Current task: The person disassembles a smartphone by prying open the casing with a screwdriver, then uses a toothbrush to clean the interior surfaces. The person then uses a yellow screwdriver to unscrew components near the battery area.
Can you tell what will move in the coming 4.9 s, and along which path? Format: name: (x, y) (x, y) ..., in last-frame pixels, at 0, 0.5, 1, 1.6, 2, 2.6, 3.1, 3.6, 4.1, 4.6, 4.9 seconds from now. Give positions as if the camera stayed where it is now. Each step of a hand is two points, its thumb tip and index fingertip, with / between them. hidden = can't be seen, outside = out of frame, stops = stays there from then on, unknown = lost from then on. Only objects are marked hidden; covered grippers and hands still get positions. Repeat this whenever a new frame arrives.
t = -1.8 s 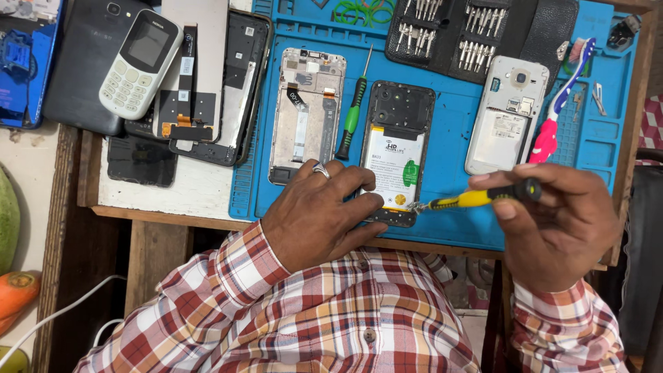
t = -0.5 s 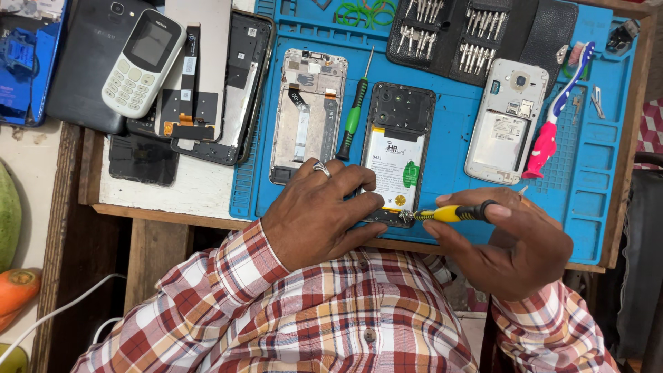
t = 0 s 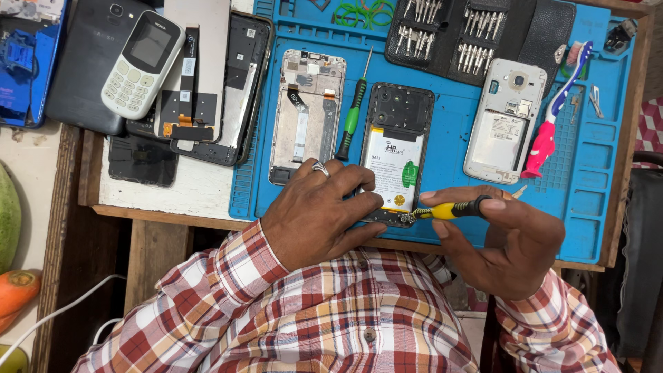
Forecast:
yellow and black screwdriver: (448, 210) (448, 209) (447, 207) (444, 204) (444, 203) (443, 198) (447, 198) (450, 201) (454, 195) (443, 193) (442, 196)
right hand: (440, 225)/(480, 190) (435, 222)/(485, 193) (419, 224)/(474, 185) (424, 221)/(476, 189) (418, 221)/(477, 192) (423, 220)/(476, 179) (420, 215)/(479, 180) (417, 218)/(479, 178) (414, 217)/(434, 188) (414, 215)/(478, 173) (412, 214)/(476, 174)

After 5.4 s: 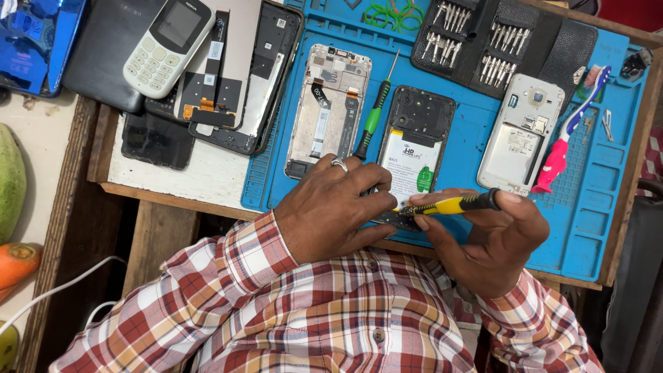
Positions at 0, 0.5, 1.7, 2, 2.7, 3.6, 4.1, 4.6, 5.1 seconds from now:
left hand: (388, 239)/(385, 208) (390, 239)/(387, 208) (389, 240)/(386, 207) (388, 239)/(386, 208) (387, 236)/(380, 188) stops
right hand: (421, 222)/(484, 188) (418, 218)/(486, 187) (414, 220)/(481, 183) (415, 219)/(483, 175) (418, 219)/(478, 179) (418, 217)/(483, 182) (415, 212)/(491, 171) stops

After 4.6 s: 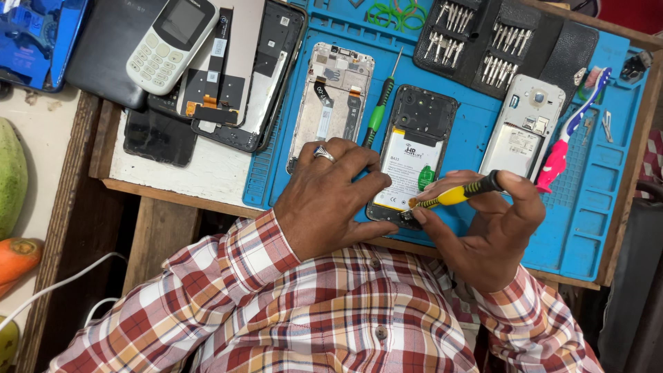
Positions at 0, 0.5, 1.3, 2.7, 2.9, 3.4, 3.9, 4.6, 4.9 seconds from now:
yellow and black screwdriver: (454, 195) (451, 196) (453, 200) (435, 187) (423, 206) (417, 203) (418, 198) (415, 206) (420, 198)
left hand: (389, 233)/(383, 186) (389, 234)/(384, 186) (388, 234)/(383, 187) (364, 224)/(374, 181) stops
right hand: (417, 213)/(493, 173) (421, 214)/(493, 174) (419, 216)/(494, 178) (408, 205)/(436, 185) (400, 212)/(455, 189) (391, 218)/(440, 189) (391, 214)/(449, 183) (390, 219)/(435, 189) (388, 215)/(457, 184)

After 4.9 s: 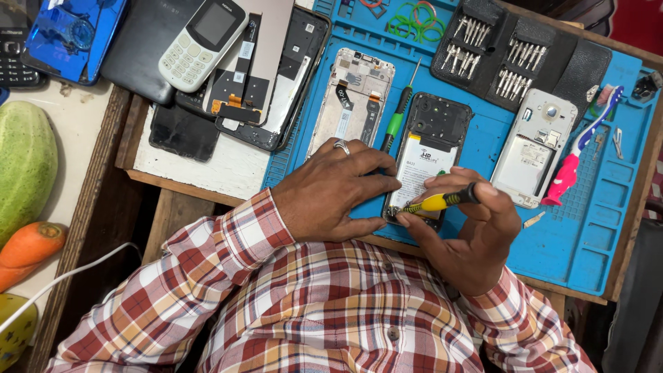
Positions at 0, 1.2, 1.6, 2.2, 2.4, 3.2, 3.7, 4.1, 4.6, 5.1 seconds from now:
yellow and black screwdriver: (436, 201) (437, 197) (437, 200) (439, 197) (435, 200) (447, 184) (447, 184) (431, 207) (437, 200) (432, 204)
right hand: (403, 217)/(475, 187) (408, 215)/(472, 178) (405, 217)/(474, 182) (406, 215)/(476, 175) (411, 215)/(473, 174) (417, 208)/(491, 156) (418, 209)/(485, 162) (403, 221)/(460, 189) (403, 215)/(474, 185) (403, 218)/(460, 186)

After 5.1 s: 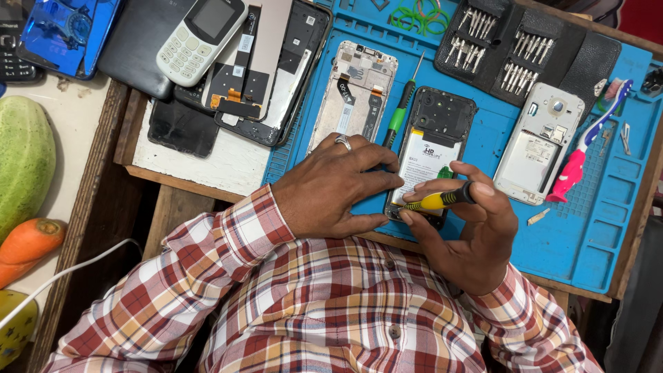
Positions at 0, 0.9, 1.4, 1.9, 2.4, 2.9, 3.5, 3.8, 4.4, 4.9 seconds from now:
yellow and black screwdriver: (435, 200) (430, 207) (438, 202) (438, 200) (444, 190) (437, 199) (435, 203) (430, 208) (430, 213) (433, 229)
right hand: (406, 214)/(465, 181) (411, 219)/(455, 191) (403, 221)/(476, 186) (410, 216)/(475, 184) (411, 211)/(484, 169) (409, 216)/(471, 186) (406, 219)/(471, 190) (406, 221)/(459, 195) (405, 223)/(460, 200) (407, 227)/(463, 219)

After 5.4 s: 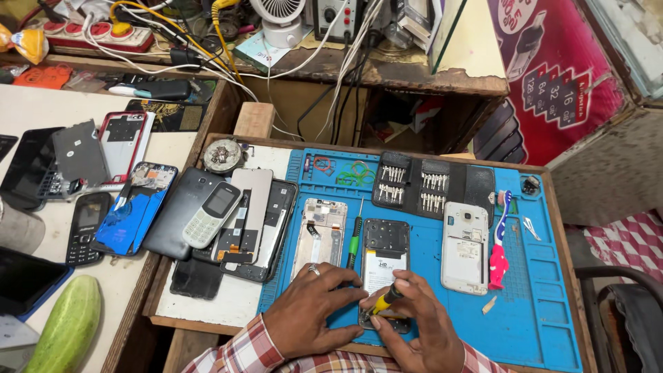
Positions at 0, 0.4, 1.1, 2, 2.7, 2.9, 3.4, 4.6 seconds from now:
yellow and black screwdriver: (383, 301) (384, 312) (385, 338) (391, 314) (390, 295) (386, 300) (383, 303) (384, 326)
right hand: (373, 321)/(396, 278) (373, 327)/(398, 298) (376, 342)/(403, 324) (376, 332)/(408, 297) (377, 318)/(406, 270) (377, 319)/(396, 276) (370, 321)/(395, 284) (375, 325)/(392, 304)

